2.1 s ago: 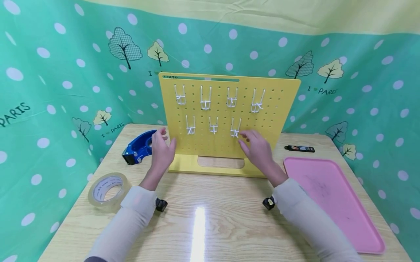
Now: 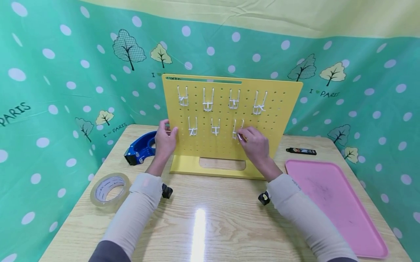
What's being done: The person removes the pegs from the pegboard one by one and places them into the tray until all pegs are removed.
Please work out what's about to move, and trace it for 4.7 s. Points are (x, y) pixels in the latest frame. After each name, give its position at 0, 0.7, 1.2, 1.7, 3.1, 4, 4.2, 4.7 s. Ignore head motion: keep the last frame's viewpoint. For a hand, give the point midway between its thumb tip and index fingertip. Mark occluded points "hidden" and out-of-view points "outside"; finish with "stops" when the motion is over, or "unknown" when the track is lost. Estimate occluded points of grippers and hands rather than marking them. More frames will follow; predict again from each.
white wire peg hook: (237, 132) (250, 137) (265, 145) (281, 156) (298, 172) stops
right hand: (236, 132) (247, 139) (264, 146) (282, 157) (297, 172) (304, 161) (303, 155) (279, 144)

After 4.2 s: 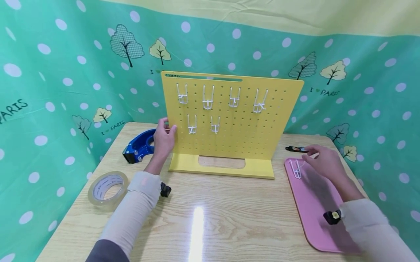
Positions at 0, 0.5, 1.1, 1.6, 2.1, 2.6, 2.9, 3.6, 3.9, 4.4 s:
white wire peg hook: (215, 127) (215, 127) (215, 127) (215, 127) (215, 127) (214, 127) (214, 126) (215, 127) (217, 126) (229, 133)
right hand: (303, 154) (279, 143) (251, 136) (230, 132) (215, 128) (213, 127) (212, 126) (213, 127) (215, 128) (229, 134)

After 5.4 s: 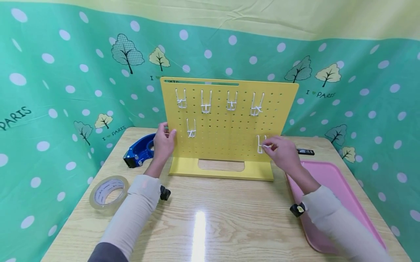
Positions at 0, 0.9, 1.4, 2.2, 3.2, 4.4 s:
white wire peg hook: (261, 146) (299, 154) (311, 160) (306, 170) stops
right hand: (261, 147) (300, 155) (312, 162) (308, 172) (314, 167) (276, 148)

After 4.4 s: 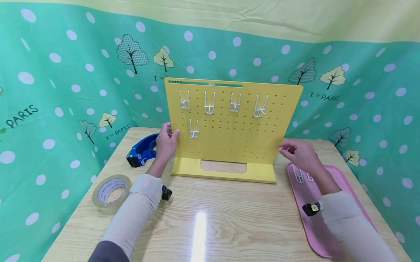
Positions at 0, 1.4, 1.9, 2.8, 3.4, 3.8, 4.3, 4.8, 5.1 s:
white wire peg hook: (194, 132) (194, 132) (194, 132) (194, 130) (193, 130) (196, 132) (212, 139) (234, 146) (245, 152)
right hand: (279, 150) (212, 140) (193, 133) (190, 132) (189, 132) (192, 134) (209, 141) (231, 149) (243, 154)

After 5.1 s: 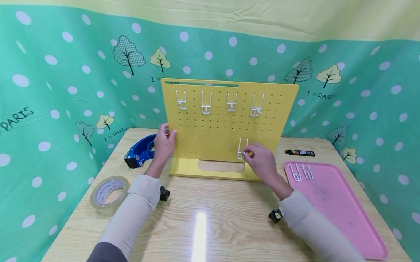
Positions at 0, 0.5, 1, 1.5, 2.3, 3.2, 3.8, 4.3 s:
white wire peg hook: (242, 151) (264, 156) (289, 156) (319, 157) (321, 173) stops
right hand: (241, 154) (264, 159) (290, 159) (321, 159) (324, 175) (323, 178) (330, 171) (327, 148)

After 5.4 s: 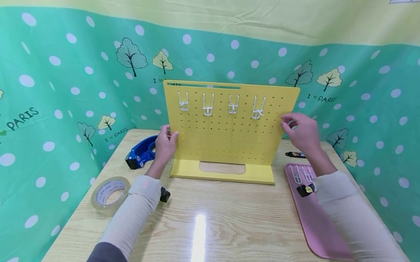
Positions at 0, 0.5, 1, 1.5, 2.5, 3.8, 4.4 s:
white wire peg hook: (257, 111) (257, 111) (257, 110) (257, 110) (258, 110) (283, 122) (317, 136)
right hand: (281, 119) (267, 114) (259, 111) (256, 110) (257, 110) (283, 123) (318, 139)

